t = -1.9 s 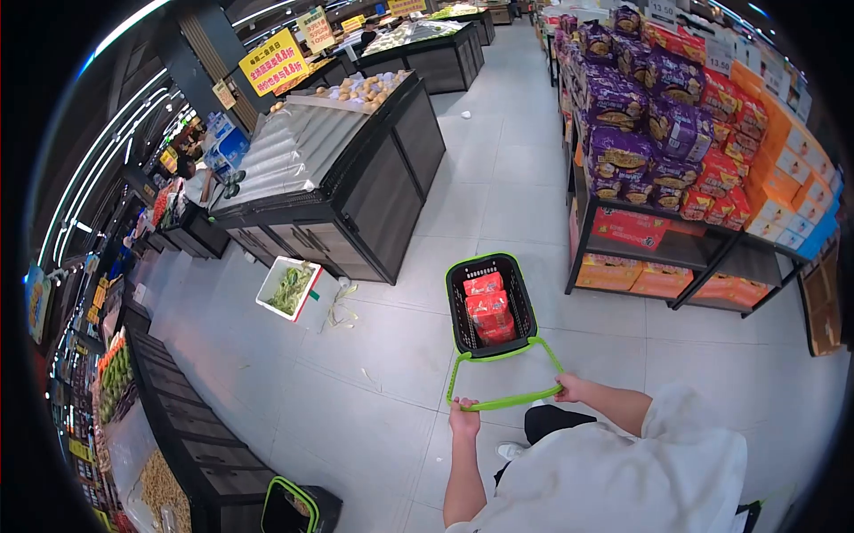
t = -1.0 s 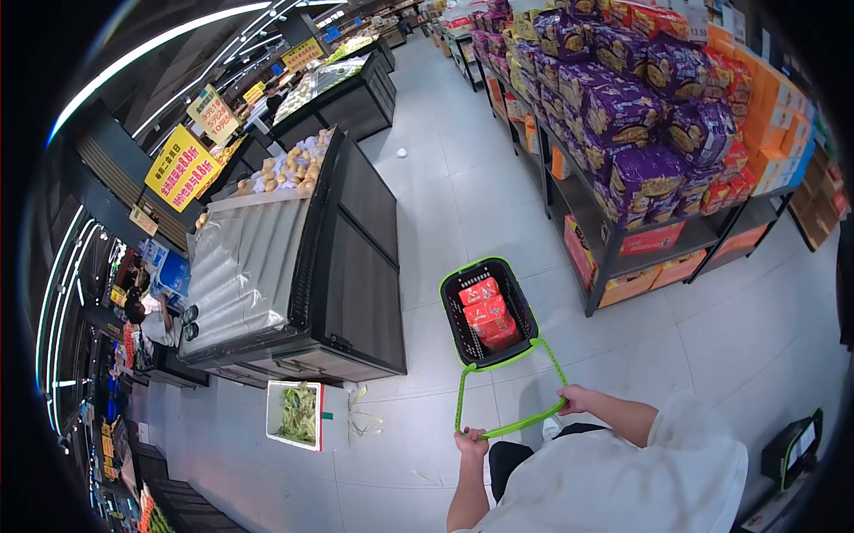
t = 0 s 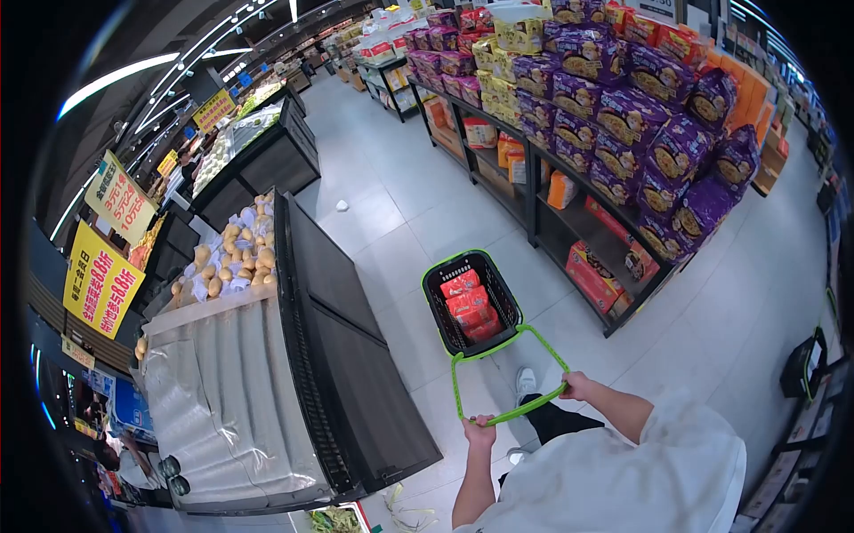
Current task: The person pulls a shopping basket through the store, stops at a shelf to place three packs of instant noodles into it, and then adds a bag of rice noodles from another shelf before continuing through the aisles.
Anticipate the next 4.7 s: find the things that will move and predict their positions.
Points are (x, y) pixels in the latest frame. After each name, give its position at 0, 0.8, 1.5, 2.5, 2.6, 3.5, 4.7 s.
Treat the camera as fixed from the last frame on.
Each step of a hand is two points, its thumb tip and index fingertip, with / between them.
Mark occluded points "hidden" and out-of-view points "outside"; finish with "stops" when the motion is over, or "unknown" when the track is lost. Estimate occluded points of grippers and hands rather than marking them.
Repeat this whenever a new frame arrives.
black shopping basket with green handle: (471, 306) (446, 217) (408, 175) (402, 130) (402, 125) (385, 112) (410, 91)
left hand: (462, 418)/(473, 419) (420, 309)/(429, 308) (391, 244)/(397, 241) (388, 175)/(391, 180) (388, 167)/(389, 173) (361, 177)/(362, 177) (424, 97)/(426, 100)
right hand: (560, 377)/(561, 381) (511, 280)/(508, 287) (461, 217)/(458, 225) (437, 146)/(435, 149) (434, 139)/(433, 141) (425, 101)/(425, 104) (433, 94)/(431, 97)

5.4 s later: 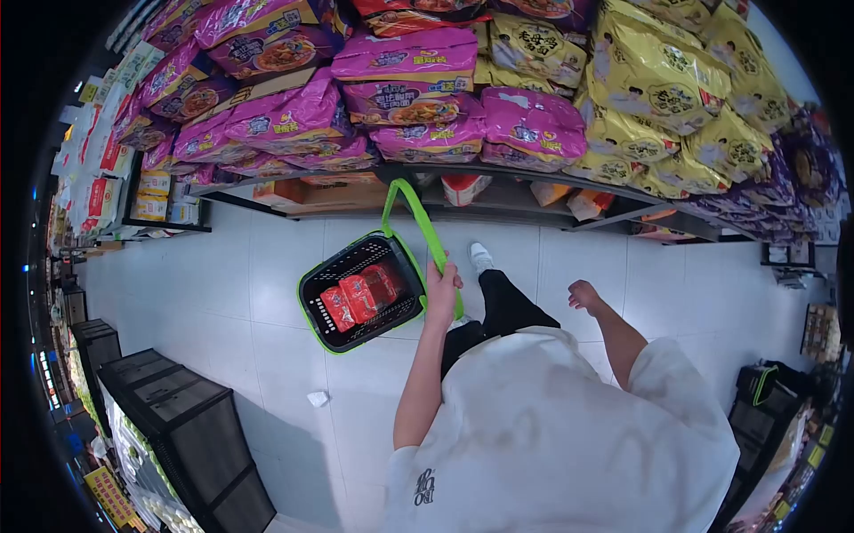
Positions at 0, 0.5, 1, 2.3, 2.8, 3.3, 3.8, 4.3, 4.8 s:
black shopping basket with green handle: (363, 292) (372, 313) (367, 318) (402, 298) (424, 282) (415, 288) (426, 307) (420, 359) (411, 410)
orange bag of rice noodles: (590, 204) (590, 204) (590, 204) (590, 204) (590, 204) (590, 204) (597, 211) (601, 278) (556, 490)
left hand: (449, 262)/(450, 255) (420, 244)/(422, 239) (438, 239)/(437, 233) (465, 287)/(467, 292) (502, 340)/(506, 350) (495, 373)/(507, 380) (497, 403)/(508, 412) (473, 427)/(466, 424) (463, 440)/(451, 431)
right hand: (571, 288)/(569, 290) (575, 347)/(572, 346) (578, 342)/(576, 343) (603, 293)/(600, 293) (614, 202)/(612, 204) (608, 199)/(605, 196) (614, 200)/(614, 201) (622, 253)/(622, 259) (676, 475)/(640, 471)

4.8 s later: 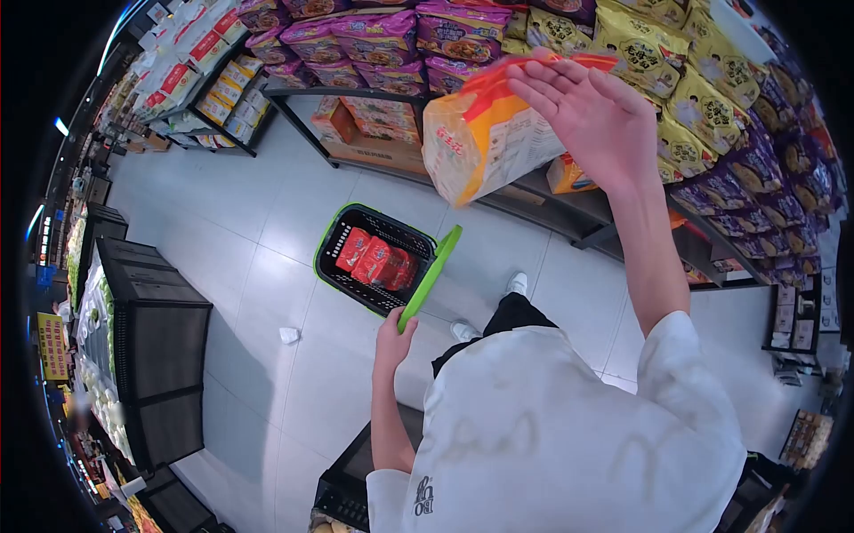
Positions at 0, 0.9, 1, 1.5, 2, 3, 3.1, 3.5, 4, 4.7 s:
black shopping basket with green handle: (378, 261) (360, 277) (362, 277) (359, 277) (356, 279) (338, 249) (338, 238) (338, 211) (323, 216) (309, 255)
orange bag of rice noodles: (494, 131) (380, 42) (336, 72) (244, 72) (191, 51) (286, 71) (290, 68) (302, 89) (339, 191) (395, 262)
left hand: (415, 319)/(407, 310) (405, 315)/(396, 304) (404, 313)/(395, 302) (402, 312)/(391, 299) (382, 302)/(370, 289) (372, 283)/(359, 281) (374, 277)/(360, 276) (379, 269)/(366, 274) (380, 276)/(370, 275) (381, 285)/(371, 286)

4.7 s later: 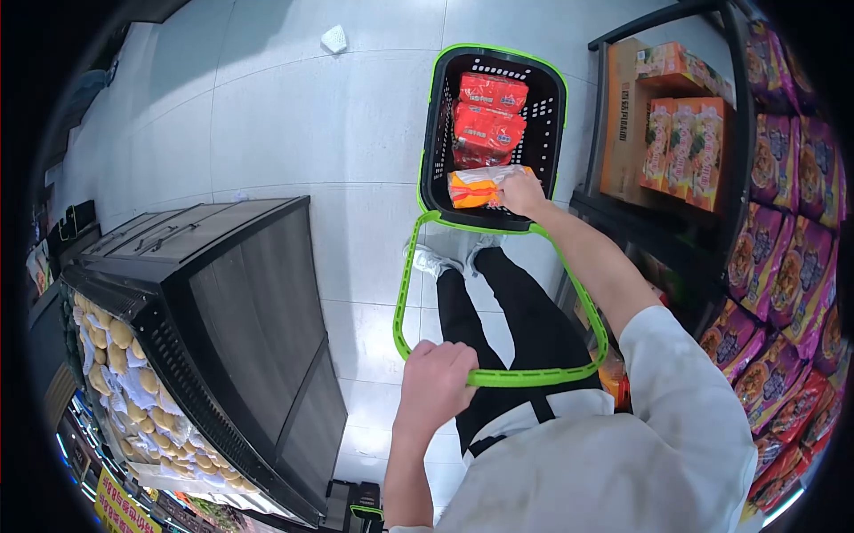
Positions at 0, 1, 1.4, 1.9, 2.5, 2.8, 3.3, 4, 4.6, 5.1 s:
black shopping basket with green handle: (492, 141) (478, 122) (490, 117) (547, 166) (500, 270) (509, 320) (520, 392) (459, 420) (450, 463) (439, 489)
left hand: (473, 373)/(468, 371) (464, 371)/(463, 364) (474, 371)/(467, 367) (505, 401)/(491, 385) (470, 421)/(471, 401) (466, 424)/(462, 406) (450, 441)/(436, 422) (407, 457)/(395, 436) (416, 466)/(404, 455) (410, 486)/(401, 480)
right hand: (502, 193)/(507, 191) (490, 192)/(494, 190) (500, 188)/(503, 184) (578, 245)/(573, 232) (531, 416)/(539, 402) (507, 429)/(516, 415) (486, 454)/(491, 445) (453, 473)/(448, 473) (454, 503)/(450, 500) (438, 495)/(434, 494)

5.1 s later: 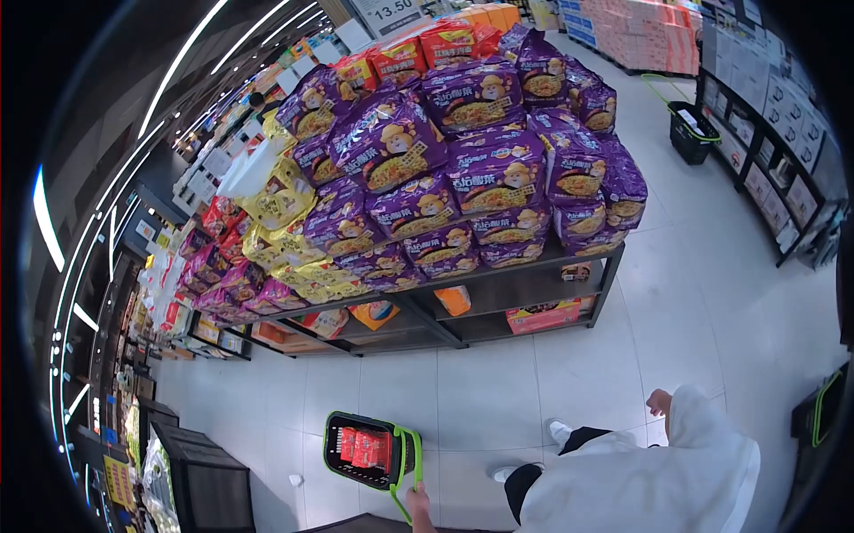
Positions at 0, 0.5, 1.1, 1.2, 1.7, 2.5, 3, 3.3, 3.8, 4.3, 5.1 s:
black shopping basket with green handle: (364, 450) (395, 487) (455, 513) (469, 506) (540, 479) (659, 458) (687, 432) (715, 414) (728, 411) (753, 395) (765, 337)
left hand: (420, 483)/(421, 491) (485, 501)/(486, 502) (552, 503)/(548, 503) (566, 494)/(561, 495) (642, 453)/(637, 456) (728, 457)/(721, 471) (739, 444)/(738, 444) (757, 440)/(757, 437) (756, 462)/(754, 463) (751, 482)/(752, 478) (755, 438)/(751, 440)
right hand: (648, 406)/(650, 411) (573, 398)/(574, 398) (553, 447)/(556, 447) (559, 440)/(562, 446) (604, 406)/(612, 411) (697, 374)/(695, 376) (733, 359)/(734, 358) (756, 351)/(758, 351) (777, 376)/(776, 376) (796, 398)/(796, 399) (799, 378)/(797, 379)

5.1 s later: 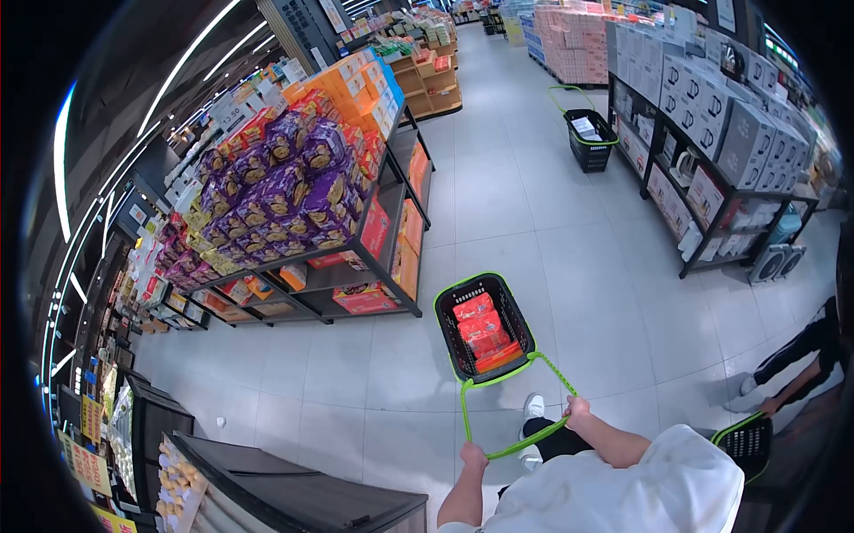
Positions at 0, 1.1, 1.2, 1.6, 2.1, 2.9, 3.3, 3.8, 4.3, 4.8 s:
black shopping basket with green handle: (484, 329) (454, 245) (450, 238) (437, 224) (442, 193) (457, 153) (455, 137) (459, 123) (466, 104) (461, 94)
left hand: (472, 442)/(474, 443) (414, 332)/(420, 335) (408, 322)/(414, 326) (397, 299)/(402, 303) (401, 257)/(403, 258) (413, 205)/(415, 206) (417, 186)/(419, 188) (428, 161)/(429, 163) (439, 135)/(440, 135) (442, 118)/(443, 120)
right hand: (568, 397)/(567, 398) (509, 313)/(507, 316) (501, 306)/(498, 309) (483, 285)/(476, 289) (472, 246)/(470, 246) (476, 191)/(474, 193) (475, 166)/(474, 168) (484, 143)/(485, 147) (490, 122)/(489, 123) (488, 106)/(487, 107)

